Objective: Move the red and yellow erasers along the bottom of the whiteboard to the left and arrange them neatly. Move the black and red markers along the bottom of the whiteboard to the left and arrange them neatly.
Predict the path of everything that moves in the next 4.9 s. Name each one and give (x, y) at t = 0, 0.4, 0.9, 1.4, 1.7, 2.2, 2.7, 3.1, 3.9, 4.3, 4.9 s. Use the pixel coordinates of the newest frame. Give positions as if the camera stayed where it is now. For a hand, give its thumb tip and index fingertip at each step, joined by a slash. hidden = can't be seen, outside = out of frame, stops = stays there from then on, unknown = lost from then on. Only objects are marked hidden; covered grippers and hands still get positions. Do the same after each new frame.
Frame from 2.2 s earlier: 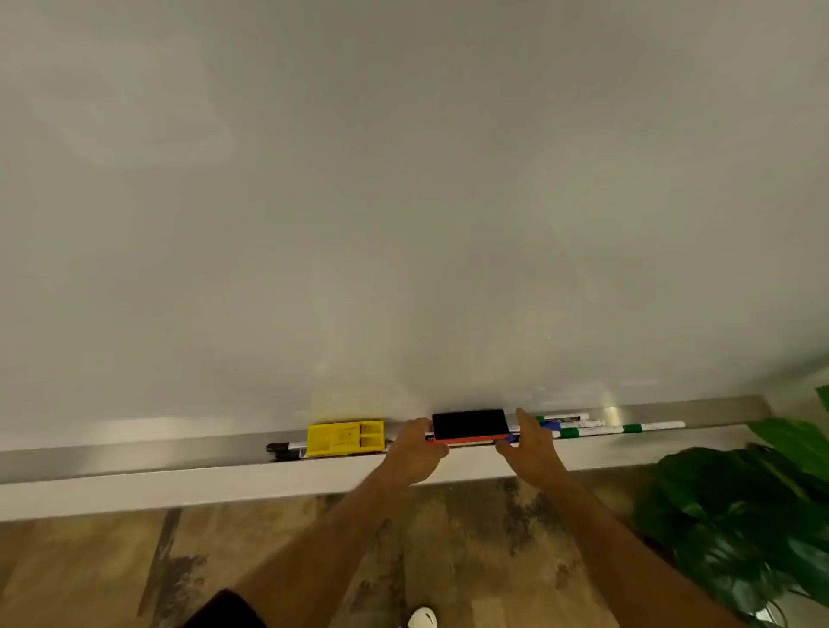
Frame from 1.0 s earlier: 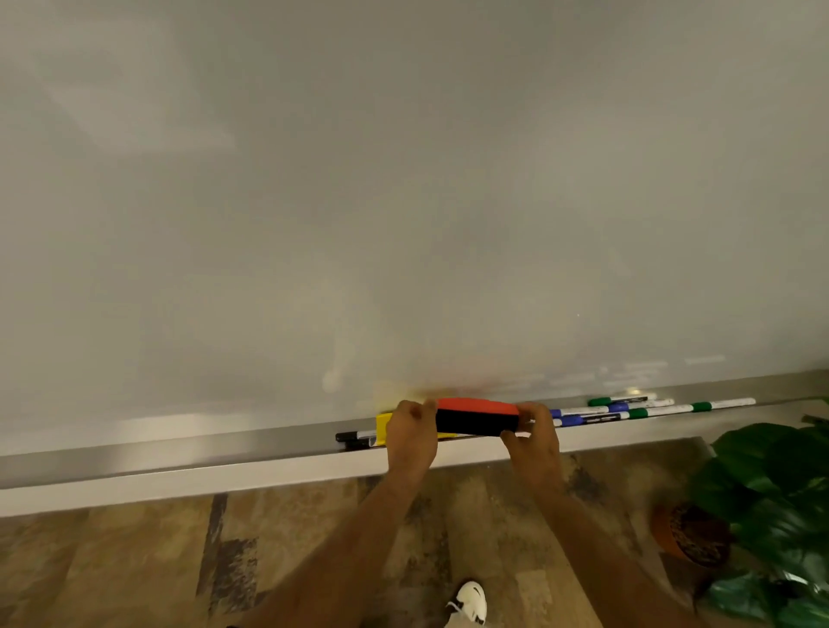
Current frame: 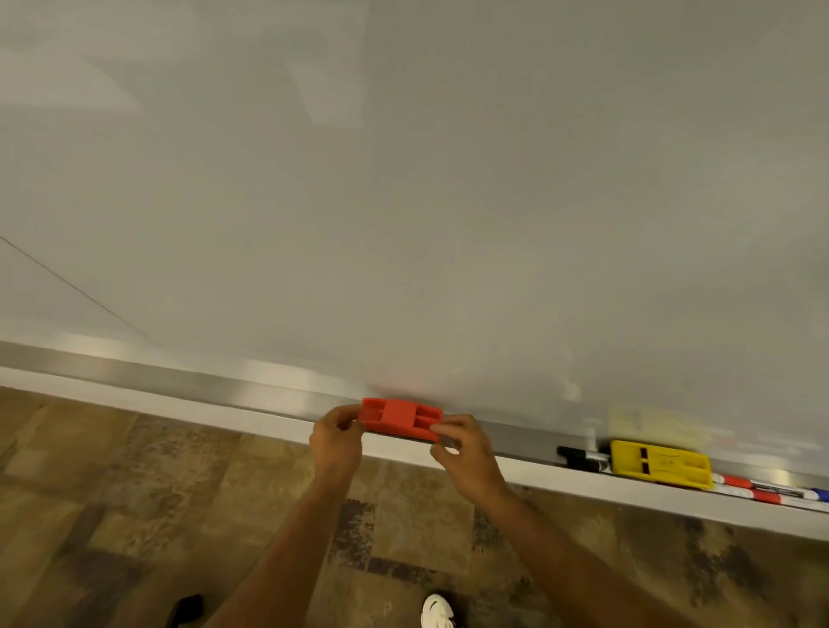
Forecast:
red eraser with black felt: (402, 418) (365, 412) stops
yellow eraser: (661, 465) (661, 465) (661, 465) (661, 465) (665, 465) (565, 444) (453, 425) (439, 425) stops
black-capped marker: (591, 454) (591, 454) (591, 454) (591, 454) (591, 454) (591, 454) (591, 454) (591, 454) (591, 454) (589, 458) (624, 459)
black-capped marker: hidden hidden hidden hidden hidden (678, 465) (678, 465) (678, 465) (678, 465) (673, 462) (699, 480)
left hand: (358, 427)/(366, 408) (325, 424)/(331, 405) (402, 426)/(401, 411) (627, 476)/(615, 455) (650, 484)/(654, 473) (533, 454)/(519, 433) (421, 431)/(417, 412) (405, 433)/(405, 417) (582, 470)/(585, 446) (547, 491)/(566, 454) (606, 469)/(601, 470)
right hand: (432, 449)/(430, 429) (391, 443)/(393, 413) (478, 439)/(471, 420) (713, 482)/(730, 465) (701, 486)/(700, 467) (615, 468)/(607, 447) (490, 455)/(483, 431) (483, 458)/(485, 432) (730, 499)/(718, 486) (682, 478)/(674, 465) (709, 491)/(698, 475)

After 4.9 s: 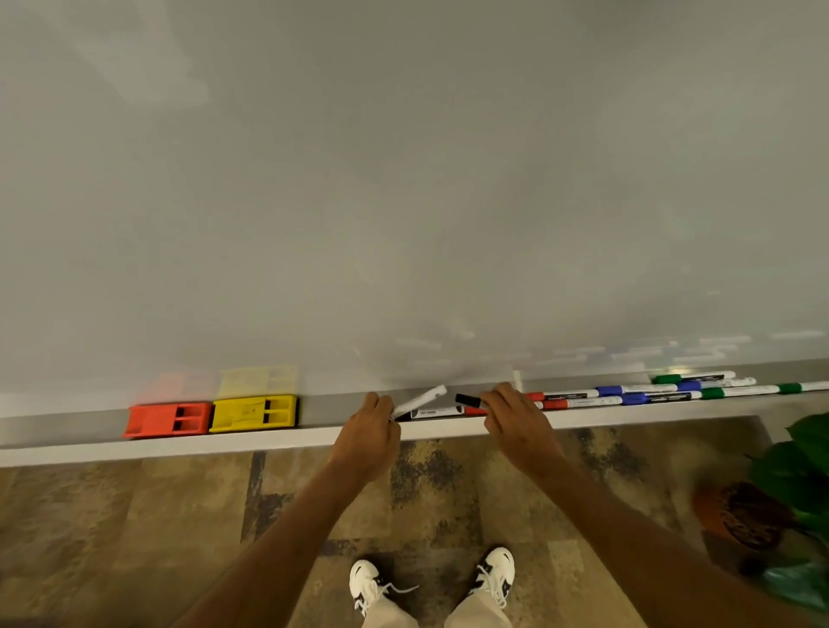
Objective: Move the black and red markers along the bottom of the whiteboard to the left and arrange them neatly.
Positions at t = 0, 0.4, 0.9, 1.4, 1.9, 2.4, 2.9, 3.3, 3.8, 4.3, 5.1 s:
black-capped marker: (413, 404) (426, 415) (302, 428) (228, 447) (307, 420) (278, 412) (299, 406) (338, 404) stops
black-capped marker: (431, 413) (437, 414) (312, 430) (242, 448) (317, 423) (336, 410) stops
black-capped marker: (488, 405) (544, 439) (396, 405) (325, 422) (329, 421) stops
red-capped marker: (479, 410) (479, 410) (479, 410) (479, 410) (479, 410) (479, 410) (479, 410) (479, 410) (479, 410) (479, 410) (506, 402)
left hand: (395, 418)/(392, 420) (407, 422)/(406, 412) (286, 445)/(287, 440) (216, 468)/(214, 461) (284, 429)/(284, 422) (258, 428)/(252, 428) (259, 422)/(270, 420) (294, 447)/(314, 412) (296, 439)/(310, 414) (415, 420)/(427, 403) (490, 409)/(491, 403)
right hand: (490, 414)/(484, 402) (542, 444)/(530, 424) (391, 412)/(387, 406) (327, 423)/(319, 421) (330, 421)/(327, 407) (366, 408)/(366, 405) (365, 414)/(360, 407) (432, 441)/(426, 415) (431, 439)/(424, 419) (525, 440)/(518, 426) (601, 401)/(589, 390)

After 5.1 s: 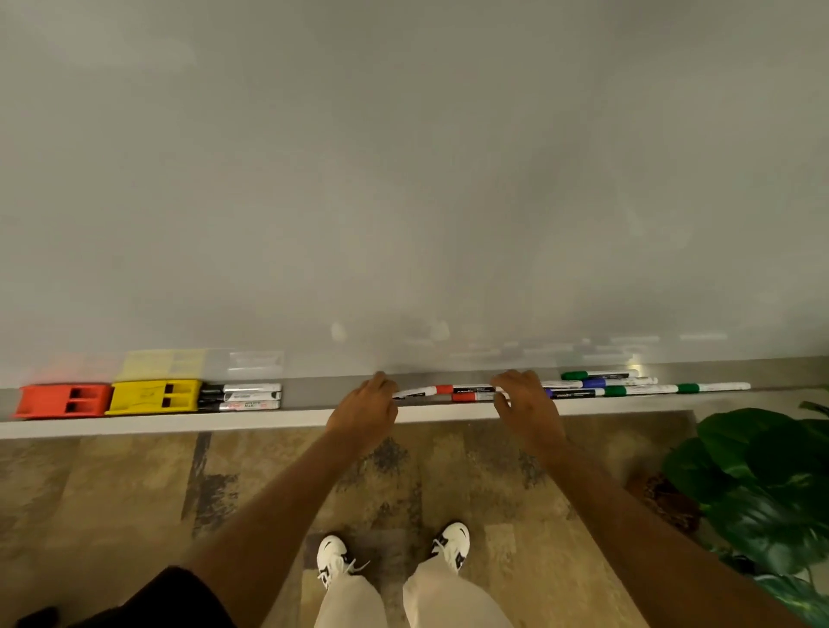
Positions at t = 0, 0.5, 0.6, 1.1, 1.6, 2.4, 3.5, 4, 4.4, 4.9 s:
red-capped marker: (407, 394) (380, 417) (388, 414) (426, 406) (479, 397) (219, 407) (299, 389) (250, 400) (304, 392) (328, 385)
red-capped marker: (471, 388) (462, 389) (462, 389) (484, 379) (560, 398) (359, 396) (317, 403) stops
red-capped marker: (483, 398) (483, 398) (483, 398) (483, 398) (498, 394) (246, 402) (309, 393) (310, 394) (324, 394) (324, 394)
left hand: (391, 400)/(395, 394) (369, 423)/(370, 428) (375, 420)/(376, 426) (425, 414)/(421, 408) (469, 399)/(472, 391) (208, 420)/(215, 400) (280, 396)/(288, 384) (229, 420)/(240, 406) (263, 406)/(277, 385) (279, 420)/(302, 399)
right hand: (500, 396)/(491, 384) (471, 402)/(458, 387) (469, 406)/(459, 388) (495, 396)/(488, 377) (571, 415)/(565, 395) (363, 404)/(356, 393) (340, 390)/(334, 387) (350, 389)/(343, 391) (362, 400)/(358, 393) (410, 446)/(404, 435)

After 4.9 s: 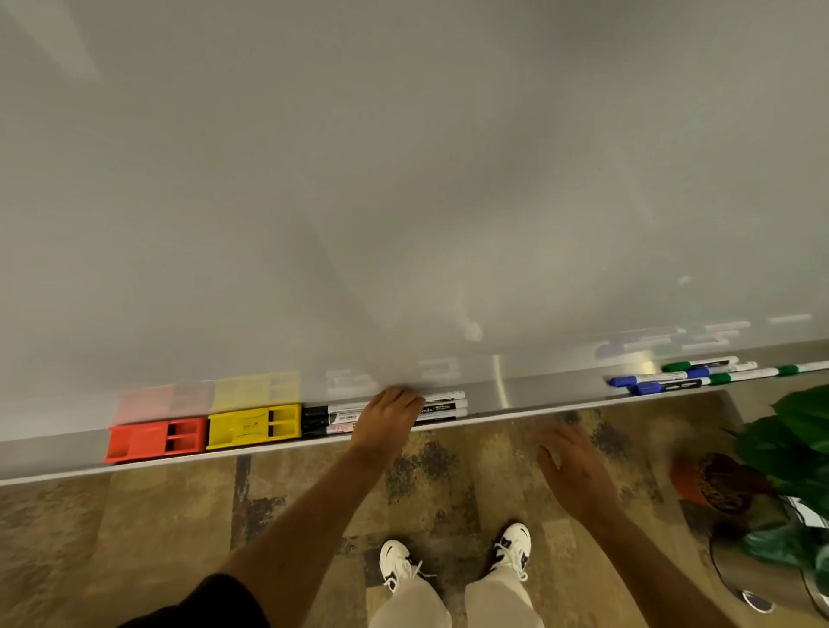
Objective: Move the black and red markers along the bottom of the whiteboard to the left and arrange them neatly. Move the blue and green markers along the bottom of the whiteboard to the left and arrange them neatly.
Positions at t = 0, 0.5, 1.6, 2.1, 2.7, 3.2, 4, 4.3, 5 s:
blue-capped marker: (648, 378) (648, 378) (632, 376) (601, 391) (686, 375) (691, 369) (557, 386) (494, 399) (481, 409)
blue-capped marker: (674, 385) (674, 385) (674, 385) (668, 387) (786, 369) (775, 373) (681, 396) (615, 416) (568, 405)
blue-capped marker: (723, 369) (723, 369) (723, 369) (723, 369) (723, 369) (719, 370) (601, 394) (535, 400) (509, 407)
left hand: (393, 438)/(415, 414) (482, 430)/(498, 414) (629, 396)/(627, 375) (607, 406)/(604, 403) (705, 375)/(696, 378) (709, 380)/(704, 386) (573, 401)/(571, 409) (506, 415)/(507, 424) (491, 420)/(475, 414)
right hand: (542, 453)/(533, 443) (604, 438)/(595, 433) (742, 390)/(726, 380) (674, 394)/(661, 388) (776, 369)/(767, 360) (759, 367)/(759, 368) (652, 390)/(651, 396) (587, 397)/(584, 402) (549, 398)/(551, 405)

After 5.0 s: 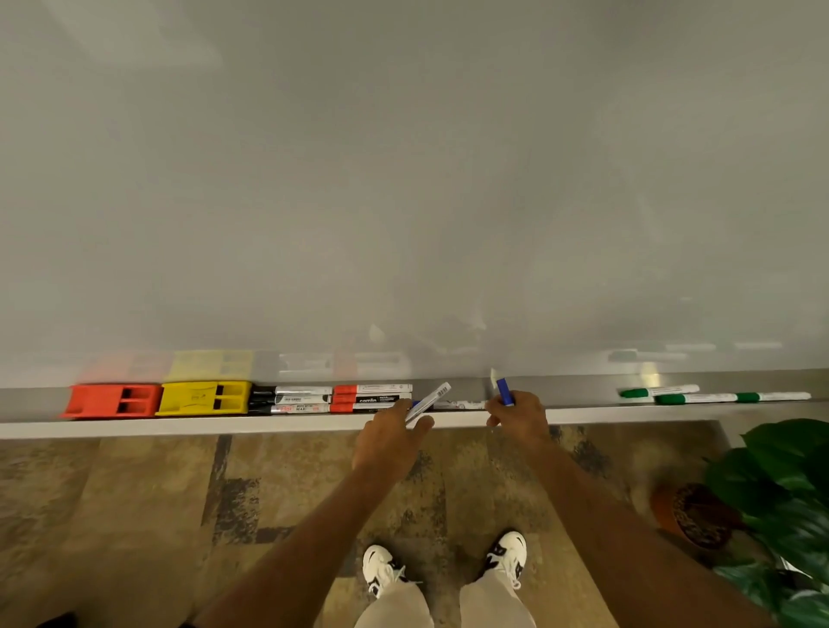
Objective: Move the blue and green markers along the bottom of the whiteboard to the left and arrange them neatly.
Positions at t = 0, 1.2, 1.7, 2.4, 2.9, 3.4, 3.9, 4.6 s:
blue-capped marker: (424, 404) (457, 394) (452, 394) (444, 395) stops
blue-capped marker: (510, 409) (511, 393) (454, 391) (442, 387) stops
green-capped marker: (659, 391) (659, 391) (659, 391) (659, 391) (659, 391) (668, 390) (664, 390) (690, 402)
green-capped marker: (773, 396) (773, 396) (773, 396) (773, 396) (773, 396) (773, 396) (754, 397) (771, 400)
left hand: (424, 414)/(414, 407) (425, 422)/(440, 398) (409, 412)/(417, 391) (407, 412)/(414, 396) (561, 411)/(566, 398) (654, 403)/(664, 385) (665, 404)/(663, 386) (676, 407)/(681, 396)
right hand: (490, 399)/(493, 407) (499, 395)/(497, 384) (451, 409)/(445, 391) (441, 406)/(436, 387) (593, 412)/(583, 399) (783, 425)/(773, 409) (779, 403)/(765, 386) (807, 404)/(800, 391)

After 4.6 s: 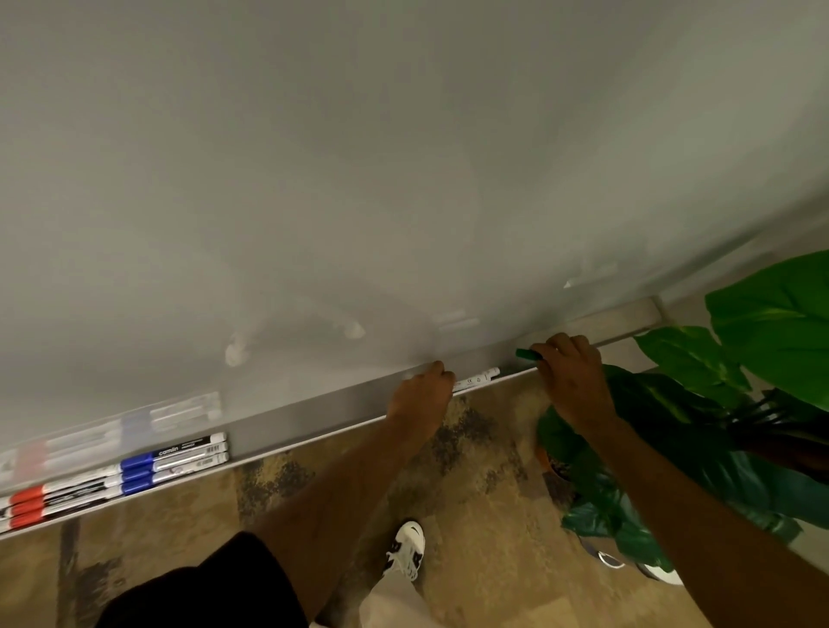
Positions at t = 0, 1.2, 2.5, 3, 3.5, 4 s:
green-capped marker: (464, 383) (134, 480) (264, 432) (271, 434) (239, 422) (265, 421)
green-capped marker: (471, 381) (164, 464) (287, 426) (287, 427) (267, 432) (267, 432)
green-capped marker: (545, 357) (296, 427) (314, 425) stops
left hand: (437, 398)/(444, 385) (104, 502)/(120, 486) (244, 453)/(252, 433) (248, 453)/(251, 434) (166, 462)/(171, 431) (89, 521)/(115, 500)
right hand: (547, 367)/(540, 354) (267, 462)/(245, 450) (343, 432)/(333, 416) (312, 439)/(309, 414) (268, 423)/(269, 412) (296, 428)/(291, 411)

